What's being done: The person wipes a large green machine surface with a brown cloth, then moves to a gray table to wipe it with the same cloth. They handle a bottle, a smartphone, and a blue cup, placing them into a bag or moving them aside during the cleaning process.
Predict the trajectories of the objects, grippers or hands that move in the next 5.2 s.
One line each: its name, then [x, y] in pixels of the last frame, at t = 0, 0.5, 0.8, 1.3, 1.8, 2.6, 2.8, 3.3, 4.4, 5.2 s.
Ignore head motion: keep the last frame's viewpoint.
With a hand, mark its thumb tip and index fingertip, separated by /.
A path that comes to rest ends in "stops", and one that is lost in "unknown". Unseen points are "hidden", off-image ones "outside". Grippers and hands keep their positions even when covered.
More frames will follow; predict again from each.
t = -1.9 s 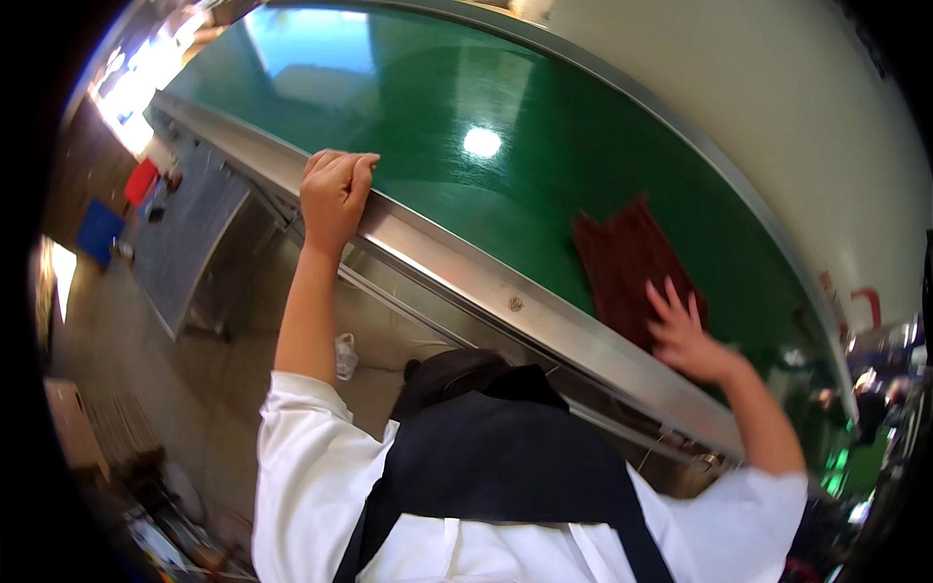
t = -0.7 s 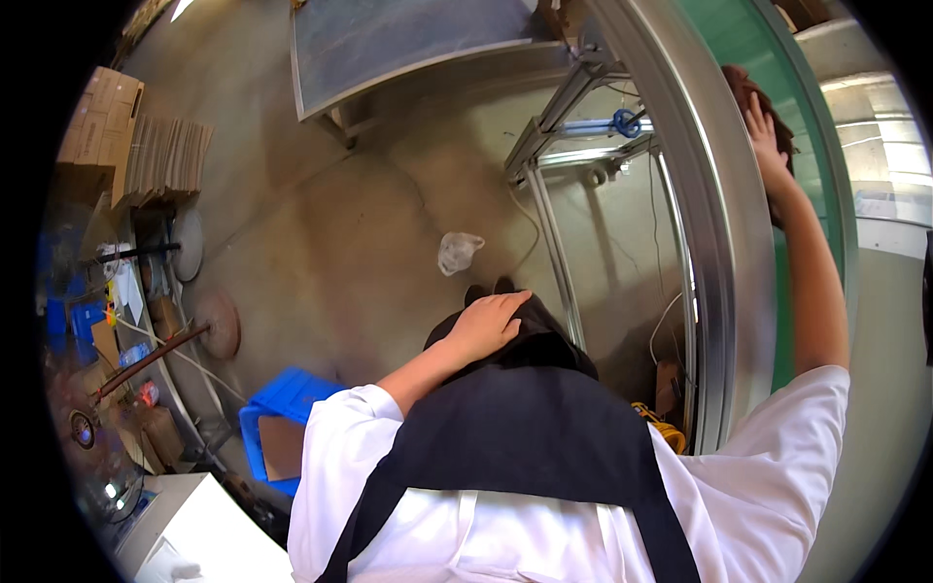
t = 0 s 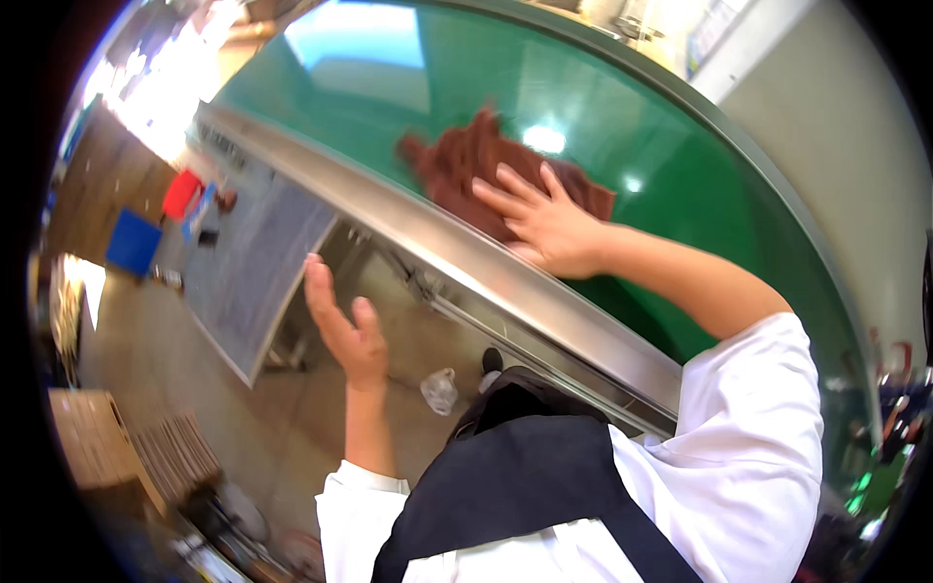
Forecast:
brown wiping cloth: [493, 178] [802, 270] [727, 160] [444, 17] [550, 64] [354, 94] [360, 62] [591, 241] hidden [762, 288]
left hand: [357, 305]/[318, 272] [285, 149]/[300, 134] [268, 129]/[279, 124] [278, 139]/[288, 143] [266, 130]/[274, 135] [278, 129]/[287, 130] [275, 131]/[282, 132] [270, 131]/[280, 135] [319, 98]/[315, 96] [247, 110]/[254, 100]
right hand: [510, 251]/[493, 221] [788, 270]/[797, 272] [688, 128]/[717, 139] [395, 24]/[421, 15] [558, 82]/[562, 65] [307, 113]/[317, 111] [384, 22]/[352, 36] [655, 250]/[678, 231] [358, 111]/[337, 102] [746, 275]/[767, 280]

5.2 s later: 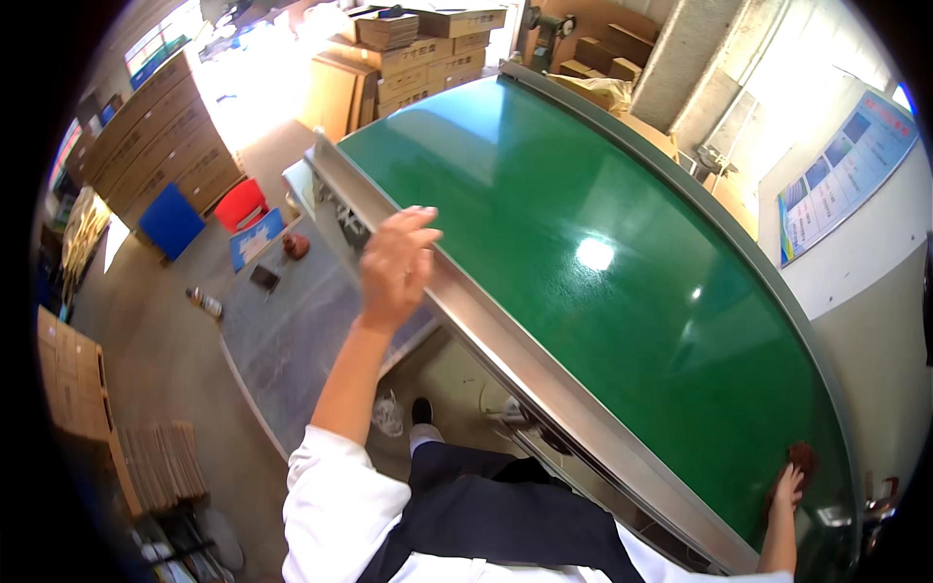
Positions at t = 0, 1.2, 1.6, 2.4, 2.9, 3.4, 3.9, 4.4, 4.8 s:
brown wiping cloth: [797, 469] [503, 90] [385, 155] [658, 206] [431, 175] [414, 209] [717, 504] [768, 516] [618, 347]
left hand: [423, 243]/[433, 230] [364, 183]/[368, 184] [367, 180]/[367, 182] [356, 172]/[356, 180] [356, 172]/[365, 154] [344, 163]/[353, 134] [336, 281]/[321, 260] [313, 420]/[300, 407] [375, 555]/[363, 547]
right hand: [790, 462]/[803, 462] [475, 91]/[486, 97] [354, 151]/[357, 157] [661, 231]/[666, 209] [412, 196]/[419, 173] [403, 241]/[392, 226] [739, 540]/[728, 529] [773, 521]/[759, 528] [671, 327]/[625, 302]

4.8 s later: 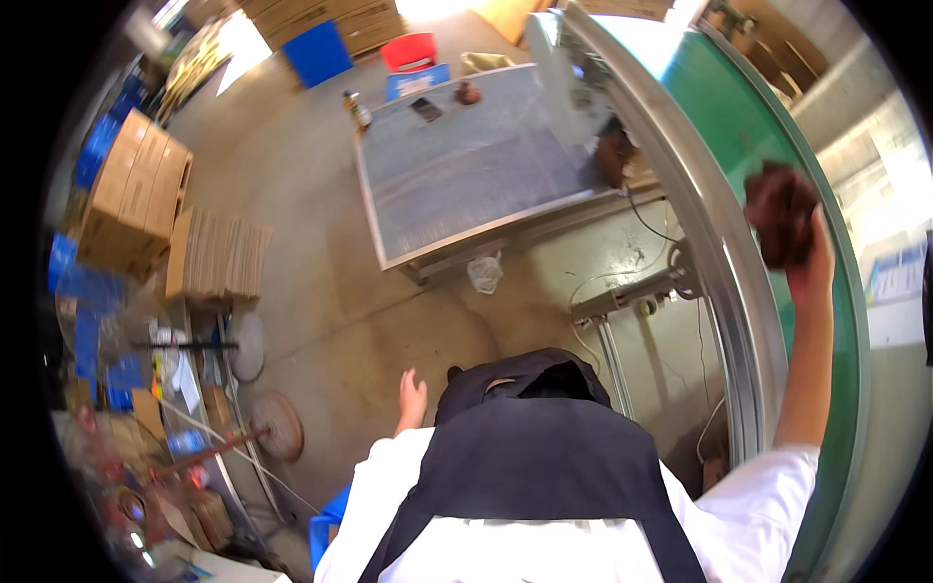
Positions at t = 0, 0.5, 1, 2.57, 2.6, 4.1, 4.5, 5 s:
brown wiping cloth: [780, 214] [339, 283] [410, 180] [436, 186] [447, 178] [550, 174] [514, 205] [545, 177]
left hand: [420, 381]/[411, 369] [390, 474]/[395, 474] [363, 400]/[365, 400] [369, 276]/[371, 280] [375, 277]/[377, 281] [383, 293]/[388, 293] [374, 296]/[379, 296] [384, 296]/[387, 293]
right hand: [816, 209]/[791, 188] [358, 244]/[339, 255] [404, 202]/[407, 198] [422, 200]/[418, 190] [432, 192]/[428, 181] [541, 189]/[543, 173] [483, 223]/[496, 207] [534, 187]/[536, 172]

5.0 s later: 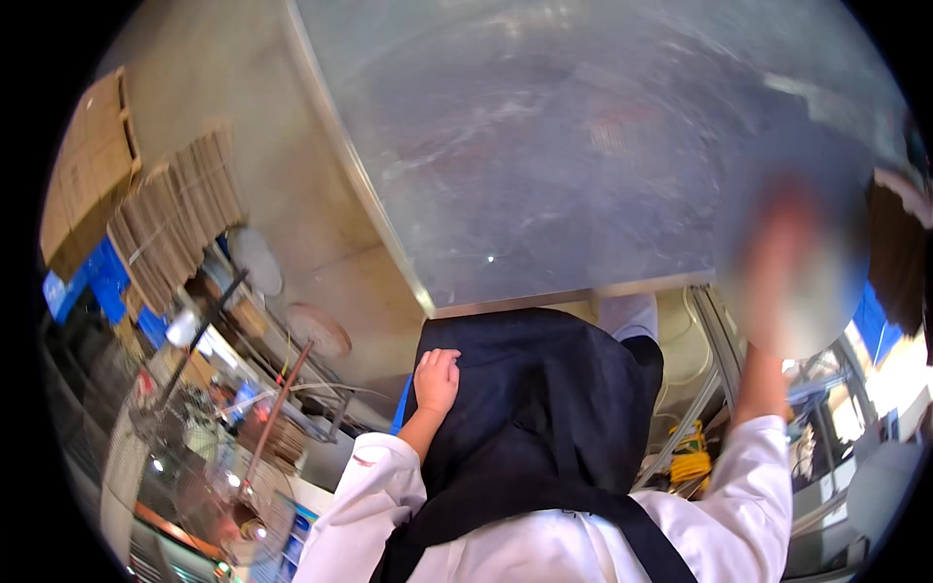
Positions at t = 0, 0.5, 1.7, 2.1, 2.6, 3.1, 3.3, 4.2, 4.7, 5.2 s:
brown wiping cloth: [784, 219] [560, 219] [426, 13] [454, 21] outside [410, 189] [443, 211] [479, 241] [485, 256] [594, 200]
tea bottle with green cap: hidden hidden outside [172, 16] hidden hidden hidden [301, 41] stops
left hand: [451, 363]/[456, 356] [432, 357]/[432, 350] unknown
right hand: [757, 212]/[776, 190] [488, 279]/[474, 247] [330, 13]/outside outside outside [351, 152]/[383, 135] [415, 103]/[459, 108] [515, 230]/[544, 264] [517, 241]/[548, 270] [636, 134]/[641, 176]

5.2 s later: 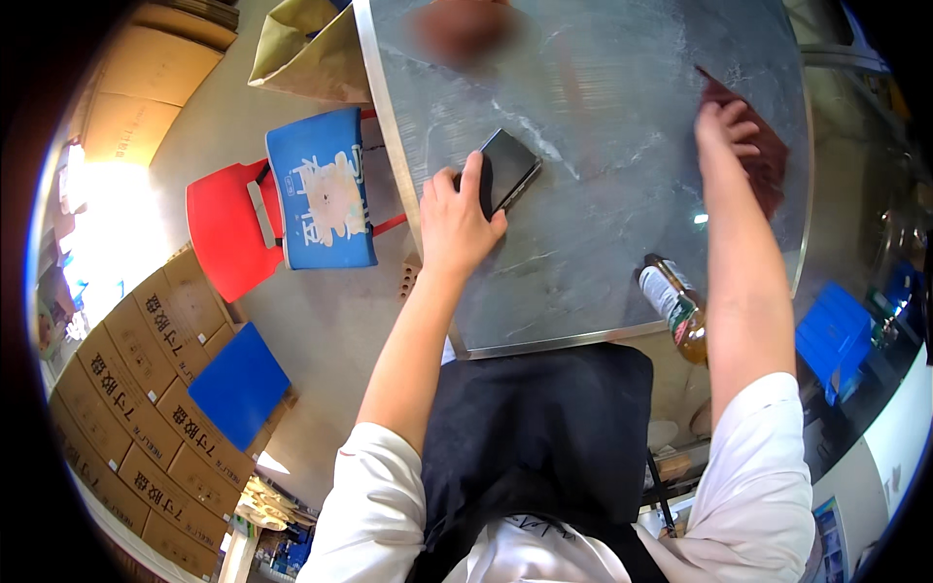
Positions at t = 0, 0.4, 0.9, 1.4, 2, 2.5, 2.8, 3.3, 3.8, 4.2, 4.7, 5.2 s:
brown wiping cloth: [746, 146] [489, 251] [466, 174] [510, 312] [469, 159] [475, 147] [452, 94] stops
smartphone: [499, 175] [372, 346] [361, 416] [315, 420] [223, 334] [199, 294] [189, 271] [112, 178] hidden hidden hidden hidden
tan sack of blue plastic pieces: [311, 51] [311, 51] [311, 51] [311, 51] [311, 51] [311, 51] [311, 51] outside outside hidden hidden hidden
tied brown cloth bundle: [464, 28] [464, 28] [464, 28] [464, 28] [464, 28] [464, 28] [464, 28] [464, 28] [464, 28] [464, 28] [464, 28] [489, 96]
left hand: [493, 214]/[470, 152] [370, 355]/[355, 327] [357, 426]/[352, 398] [310, 436]/[313, 395] [217, 345]/[232, 319] [186, 307]/[216, 282] [173, 279]/[207, 263] [91, 188]/[139, 183] unknown
right hand: [729, 111]/[746, 112] [450, 287]/[446, 249] [438, 163]/[439, 121] [468, 318]/[481, 285] [468, 103]/[515, 84] [475, 107]/[523, 89] [342, 80]/[386, 64] [322, 48]/[318, 58] outside outside outside [454, 71]/[490, 140]

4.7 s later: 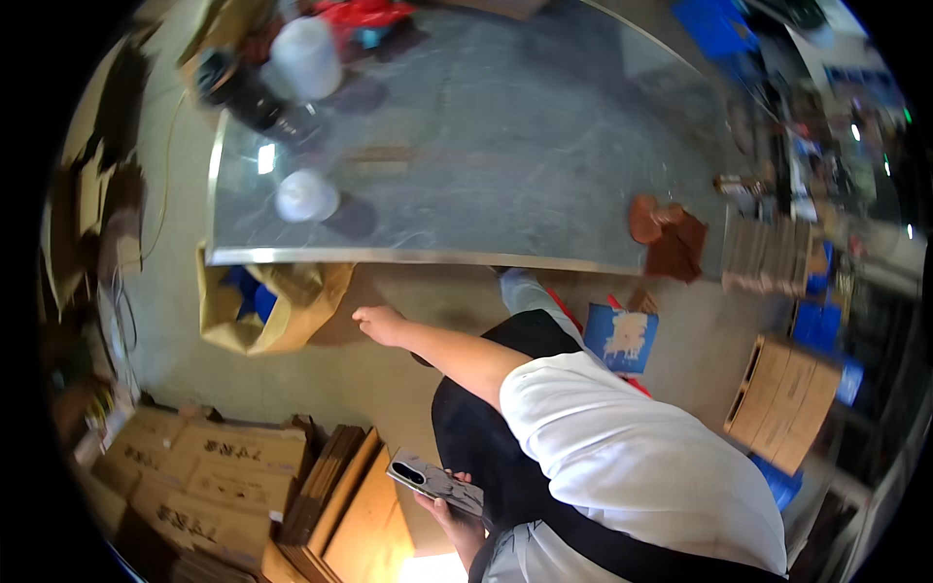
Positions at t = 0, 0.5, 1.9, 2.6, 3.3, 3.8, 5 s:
brown wiping cloth: [676, 248] [676, 248] [676, 248] [612, 195] [573, 67] [645, 191] [582, 20]
smartphone: [436, 484] [523, 389] [650, 246] [636, 252] [603, 257] [560, 273] [611, 288]
tied brown cloth bundle: [650, 217] [657, 228] [726, 238] [709, 212] stops
left hand: [437, 498]/[418, 475] [539, 396]/[493, 375] [671, 245]/[623, 233] [658, 252]/[609, 240] [626, 250]/[572, 256] [579, 276]/[531, 263] [611, 287]/[612, 296]
right hand: [366, 322]/[361, 318] [653, 239]/[680, 236] [735, 231]/[743, 235] [605, 206]/[613, 175] [543, 65]/[554, 44] [621, 198]/[631, 175] [572, 29]/[567, 10]

